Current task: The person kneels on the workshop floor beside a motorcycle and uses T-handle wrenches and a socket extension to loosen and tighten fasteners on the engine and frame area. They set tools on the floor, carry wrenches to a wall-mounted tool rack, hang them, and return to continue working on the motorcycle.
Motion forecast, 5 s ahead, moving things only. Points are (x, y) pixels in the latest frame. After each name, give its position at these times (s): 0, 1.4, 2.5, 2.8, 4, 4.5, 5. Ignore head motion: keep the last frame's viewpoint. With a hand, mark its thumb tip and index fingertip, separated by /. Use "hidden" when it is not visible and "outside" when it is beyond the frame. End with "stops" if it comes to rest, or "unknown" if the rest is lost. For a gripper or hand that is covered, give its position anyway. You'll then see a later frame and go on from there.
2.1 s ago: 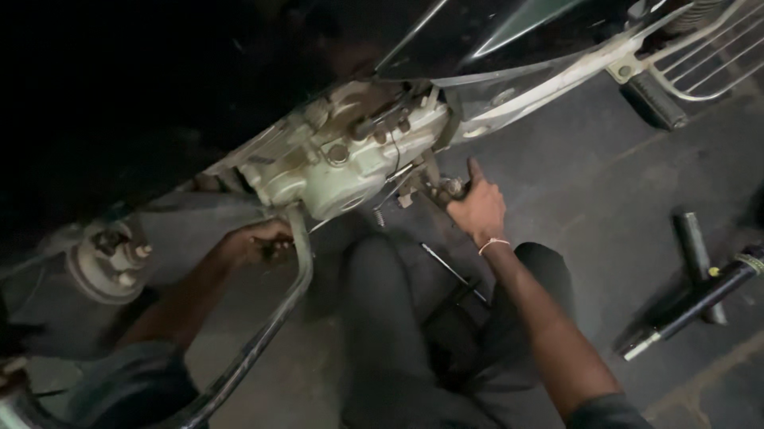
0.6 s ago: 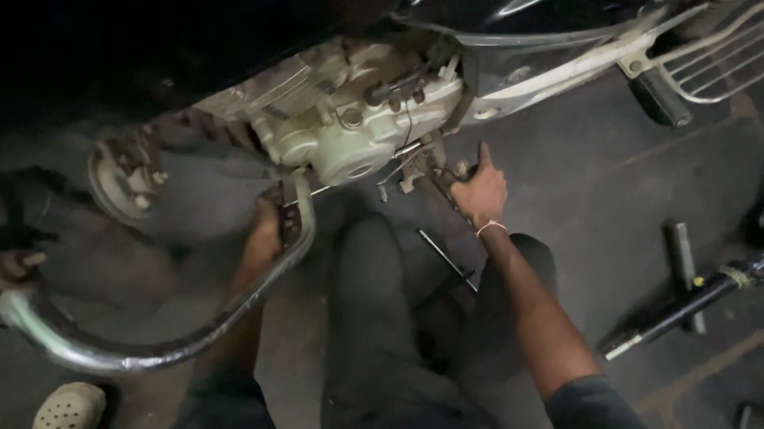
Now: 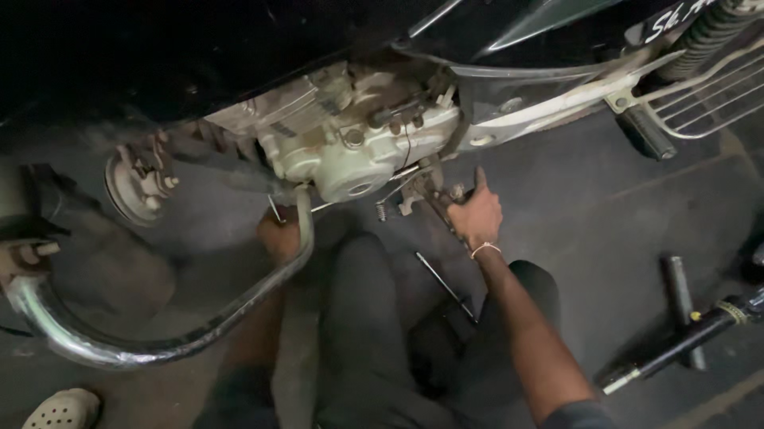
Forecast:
left hand: (279, 195)/(286, 202) (275, 204)/(282, 213) (294, 228)/(303, 237) (299, 223)/(305, 228) (291, 197)/(287, 202) (273, 190)/(288, 201) (256, 210)/(272, 213)

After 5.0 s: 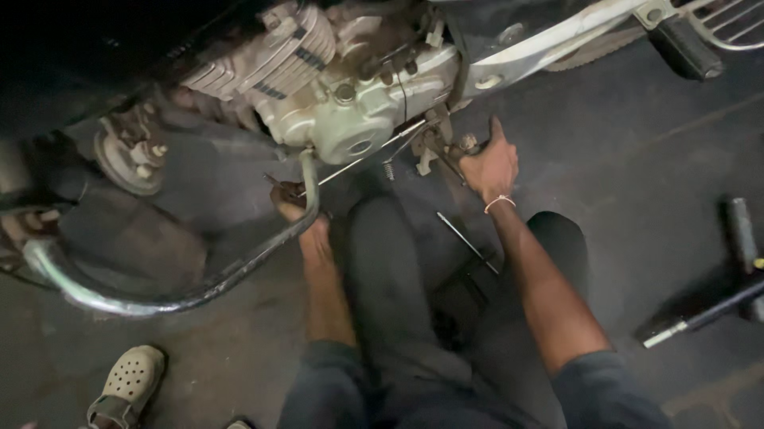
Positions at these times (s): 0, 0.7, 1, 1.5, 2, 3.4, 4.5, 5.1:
left hand: (271, 180)/(286, 182) (283, 170)/(320, 180) (269, 166)/(302, 160) (273, 150)/(292, 154) (247, 157)/(264, 164) (297, 166)/(302, 170) (328, 181)/(326, 176) (302, 176)/(305, 167)

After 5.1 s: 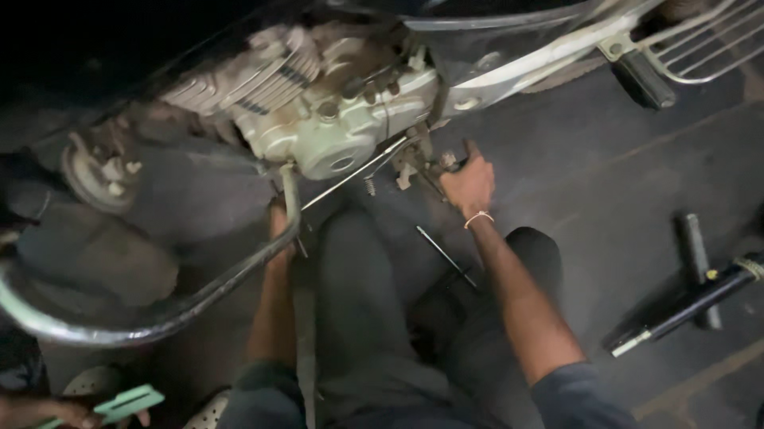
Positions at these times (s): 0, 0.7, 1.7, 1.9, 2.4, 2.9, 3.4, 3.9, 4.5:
left hand: (281, 189)/(284, 181) (285, 185)/(280, 194) (282, 171)/(295, 176) (272, 168)/(282, 189) (244, 172)/(258, 169) (232, 157)/(262, 162) (242, 162)/(257, 150) (236, 171)/(256, 191) (278, 196)/(290, 205)
right hand: (432, 169)/(466, 141) (430, 166)/(464, 141) (333, 278)/(303, 264) (321, 251)/(324, 211) (308, 239)/(315, 203) (275, 211)/(270, 215) (283, 205)/(278, 194) (262, 202)/(268, 179) (278, 197)/(272, 207)

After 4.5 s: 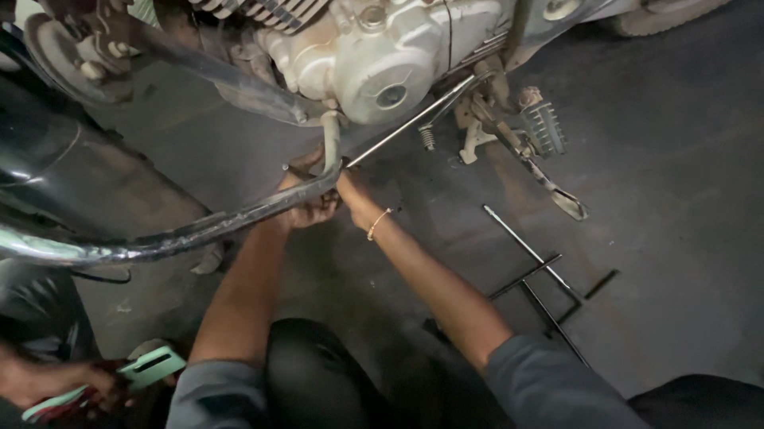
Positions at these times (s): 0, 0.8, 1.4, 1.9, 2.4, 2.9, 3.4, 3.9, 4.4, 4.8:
silver T-handle socket wrench: (400, 129) (402, 135) (368, 178) (392, 147) (396, 129) (394, 121) (401, 123) (398, 121) stops
left hand: (324, 159)/(336, 169) (334, 177)/(328, 157) (312, 195)/(319, 199) (323, 177)/(327, 175) (322, 159)/(327, 156) (320, 146)/(333, 144) (342, 151)/(336, 149) (327, 138)/(336, 140) (320, 135)/(327, 134) (329, 138)/(332, 141)
right hand: (324, 160)/(318, 173) (329, 154)/(320, 135) (391, 140)/(395, 128) (438, 108)/(424, 99) (472, 81)/(439, 76) (472, 82)/(450, 77) (499, 91)/(504, 45) (505, 81)/(525, 38) (498, 105)/(532, 42) (535, 81)/(587, 26)

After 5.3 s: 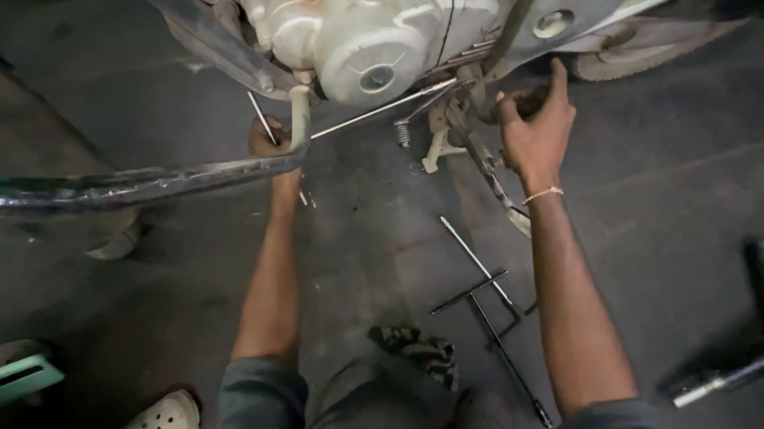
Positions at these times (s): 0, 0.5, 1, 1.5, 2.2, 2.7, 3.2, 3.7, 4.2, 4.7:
silver T-handle socket wrench: (370, 113) (368, 118) (380, 123) (377, 117) (357, 96) (361, 96) (360, 96) (361, 98) (360, 100) (362, 105)
left hand: (291, 120)/(280, 120) (292, 131)/(281, 133) (304, 145)/(294, 135) (311, 134)/(310, 132) (277, 79)/(290, 91) (283, 81)/(296, 95) (282, 84)/(294, 98) (290, 82)/(302, 97) (275, 97)/(286, 109) (283, 103)/(291, 112)
right hand: (506, 98)/(553, 58) (503, 102)/(536, 65) (496, 102)/(535, 63) (498, 103)/(527, 67) (406, 164)/(410, 129) (372, 202)/(372, 124) (392, 332)/(349, 295) (476, 97)/(436, 80) (608, 90)/(575, 41) (480, 124)/(527, 88)

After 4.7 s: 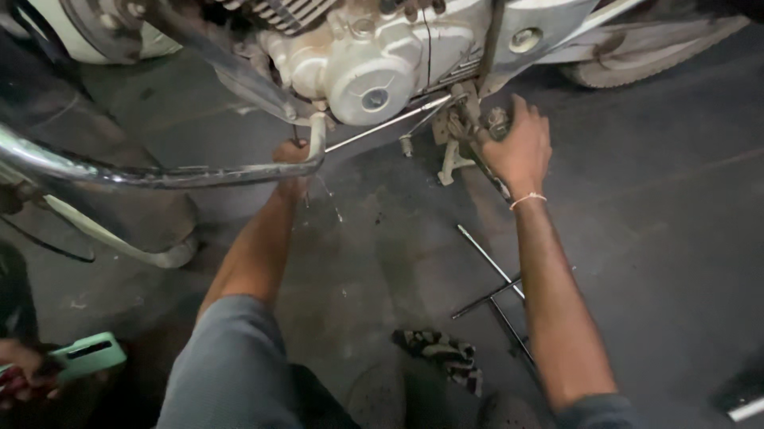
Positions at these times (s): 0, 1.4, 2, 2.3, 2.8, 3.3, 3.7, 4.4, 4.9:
left hand: (309, 131)/(317, 138) (315, 129)/(323, 137) (300, 105)/(310, 119) (292, 98)/(302, 112) (285, 92)/(294, 109) (277, 93)/(290, 110) (273, 100)/(287, 112) (272, 98)/(279, 106) (287, 104)/(273, 93)
right hand: (479, 133)/(519, 97) (323, 202)/(336, 180) (288, 155)/(280, 156) (292, 162)/(291, 168) (291, 158)/(300, 164) (287, 167)/(294, 160) (294, 172)/(296, 172) (290, 166)/(295, 159) (291, 155)/(301, 131)

